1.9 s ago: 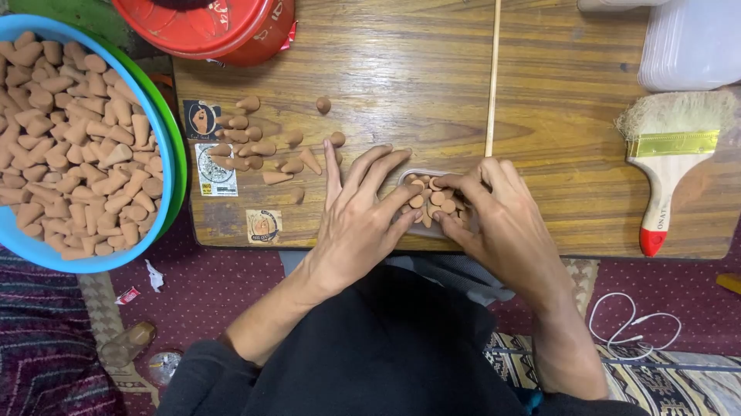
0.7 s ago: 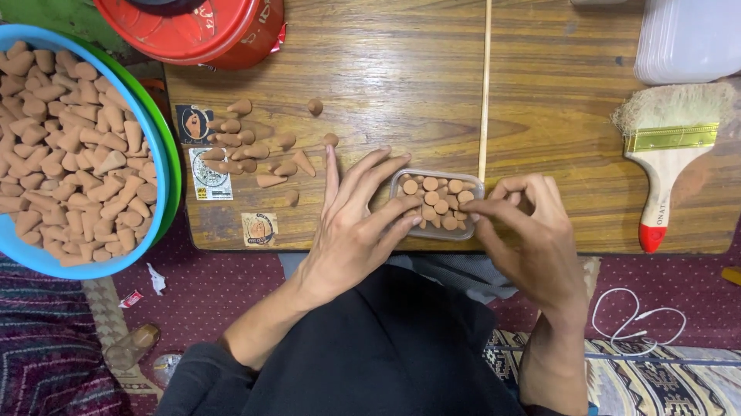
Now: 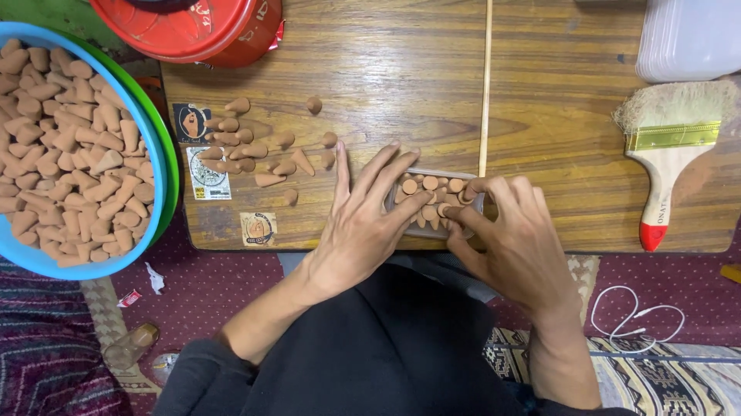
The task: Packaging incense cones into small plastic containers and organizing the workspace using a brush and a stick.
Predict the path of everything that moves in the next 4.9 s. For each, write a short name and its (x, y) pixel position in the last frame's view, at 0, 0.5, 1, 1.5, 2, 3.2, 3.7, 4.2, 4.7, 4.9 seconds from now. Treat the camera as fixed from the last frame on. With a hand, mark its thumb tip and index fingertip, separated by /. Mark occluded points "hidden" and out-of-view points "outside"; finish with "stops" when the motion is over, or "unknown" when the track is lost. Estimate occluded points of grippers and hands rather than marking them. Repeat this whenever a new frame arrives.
brown incense cone: hidden hidden (455, 220) (476, 216) (470, 229) (460, 245) (478, 234) (494, 220) (499, 217) (507, 217)
left hand: (410, 209)/(427, 196) (414, 211)/(425, 202) (419, 208)/(431, 194) (425, 222)/(436, 215) (415, 210)/(425, 187) (407, 234)/(425, 221) (420, 221)/(421, 214) (446, 226)/(439, 209) (420, 205)/(420, 185) (429, 240)/(424, 177)
right hand: (449, 226)/(454, 211) (445, 221)/(455, 200) (446, 229)/(455, 207) (478, 222)/(485, 206) (469, 238)/(473, 227) (460, 254)/(463, 237) (486, 239)/(490, 232) (498, 224)/(505, 217) (516, 209)/(508, 199) (524, 209)/(494, 219)

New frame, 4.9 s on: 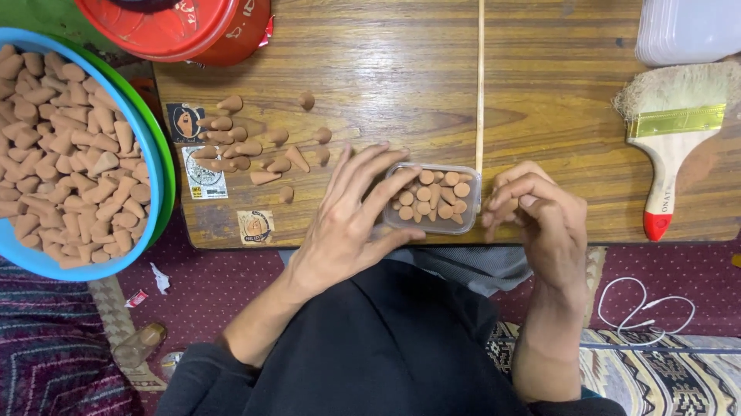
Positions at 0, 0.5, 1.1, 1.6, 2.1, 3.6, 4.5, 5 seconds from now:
brown incense cone: (504, 209) hidden hidden hidden hidden hidden hidden (489, 197)
left hand: (424, 234)/(416, 170) (421, 234)/(412, 161) (420, 235)/(410, 161) (419, 233)/(414, 162) (424, 247)/(423, 184) (430, 232)/(425, 206) stops
right hand: (520, 200)/(490, 211) (445, 223)/(447, 199) (440, 207)/(446, 195) (438, 208)/(446, 196) (465, 211)/(461, 193) (449, 220)/(457, 203) (447, 208)/(456, 182) (444, 213)/(450, 192)

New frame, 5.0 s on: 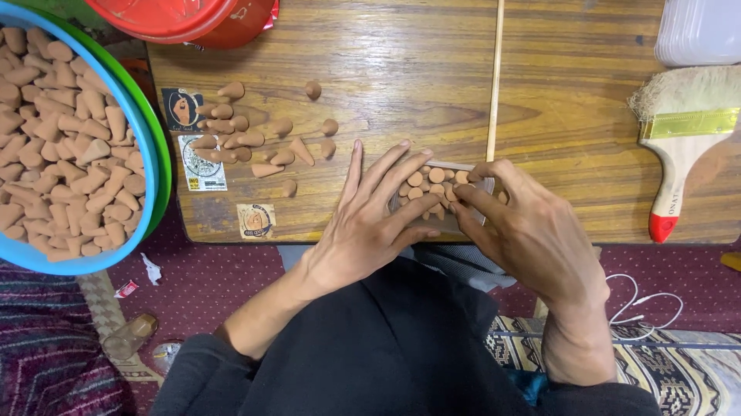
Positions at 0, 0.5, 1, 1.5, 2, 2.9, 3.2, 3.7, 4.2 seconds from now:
brown incense cone: (502, 198) (529, 205) (514, 217) (501, 215) (462, 221) hidden hidden hidden hidden
left hand: (438, 230)/(437, 204) (442, 233)/(444, 213) (440, 227)/(446, 207) (441, 228)/(446, 206) (439, 230)/(444, 207) (440, 229)/(443, 207) (433, 238)/(440, 194) (419, 241)/(411, 214) (415, 233)/(420, 203)
right hand: (455, 212)/(462, 191) (481, 224)/(474, 202) (469, 233)/(461, 206) (496, 221)/(492, 197) (458, 233)/(464, 223) (457, 236)/(456, 216) (500, 219)/(500, 202) (470, 239)/(464, 219) (483, 208)/(473, 200)

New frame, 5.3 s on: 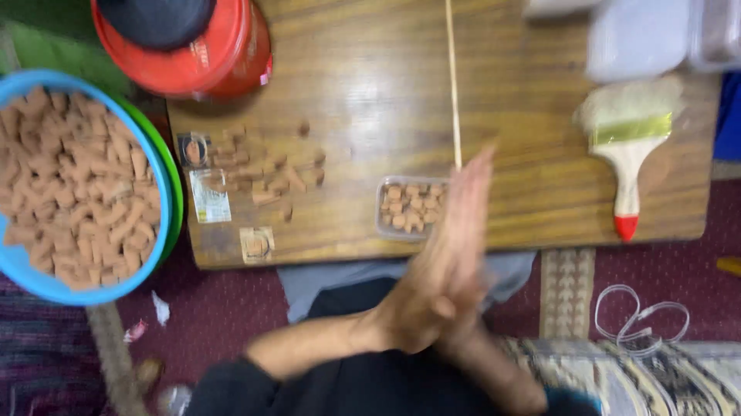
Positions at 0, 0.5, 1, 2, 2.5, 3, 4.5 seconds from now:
clear plastic lid: (640, 35) (640, 35) (640, 35) (710, 9) (720, 7) (587, 103) (396, 145)
long thin wooden paintbrush: (454, 90) (454, 90) (454, 90) (454, 90) (454, 90) (454, 90) (595, 106)
left hand: (445, 278)/(463, 155) (406, 325)/(440, 182) (401, 303)/(441, 162) (681, 61)/(605, 54) (708, 82)/(614, 55) (534, 128)/(513, 75) (376, 169)/(373, 144)

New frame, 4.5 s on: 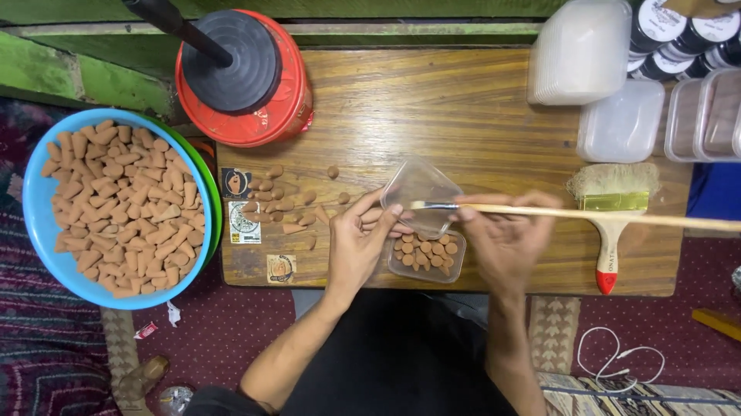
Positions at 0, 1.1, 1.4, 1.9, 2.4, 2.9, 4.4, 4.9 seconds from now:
clear plastic lid: (421, 199) (421, 212) (420, 209) (418, 207) (422, 214) (421, 211) (420, 197) (448, 213)
long thin wooden paintbrush: (579, 215) (588, 265) (587, 272) (577, 275) (567, 236) (582, 234) (597, 242) (540, 203)
left hand: (399, 209)/(398, 185) (387, 215)/(387, 194) (388, 212)/(386, 191) (389, 212)/(388, 191) (402, 220)/(399, 198) (394, 219)/(392, 199) (385, 207)/(386, 194) (405, 213)/(407, 196)
right hand: (469, 209)/(517, 206) (478, 207)/(519, 213) (472, 222)/(515, 223) (473, 220)/(512, 222) (439, 208)/(476, 201) (462, 195)/(492, 197) (494, 219)/(517, 228) (465, 214)/(473, 199)

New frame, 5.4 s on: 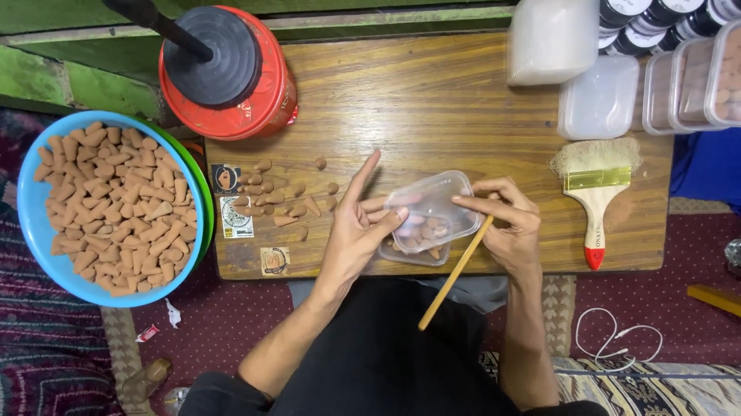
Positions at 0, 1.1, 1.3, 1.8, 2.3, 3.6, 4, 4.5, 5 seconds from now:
clear plastic lid: (432, 211) (407, 201) (403, 201) (402, 200) (403, 185) (416, 205) (407, 202) (414, 203) (414, 204)
long thin wooden paintbrush: (461, 263) (538, 229) (532, 250) (580, 247) (585, 242) (538, 234) (535, 227) (549, 217) (549, 242)
left hand: (407, 215)/(381, 156) (386, 215)/(381, 181) (383, 213)/(379, 180) (383, 212)/(380, 179) (382, 200)/(376, 169) (370, 199)/(389, 183) (362, 195)/(380, 182) (375, 199)/(391, 187) (376, 200)/(390, 188)
right hand: (462, 208)/(458, 202) (420, 202)/(427, 205) (422, 199)/(430, 206) (469, 187)/(474, 197) (475, 200)/(477, 210) (416, 212)/(424, 214) (407, 220)/(416, 223) (430, 207)/(434, 207) (435, 203)/(445, 209)

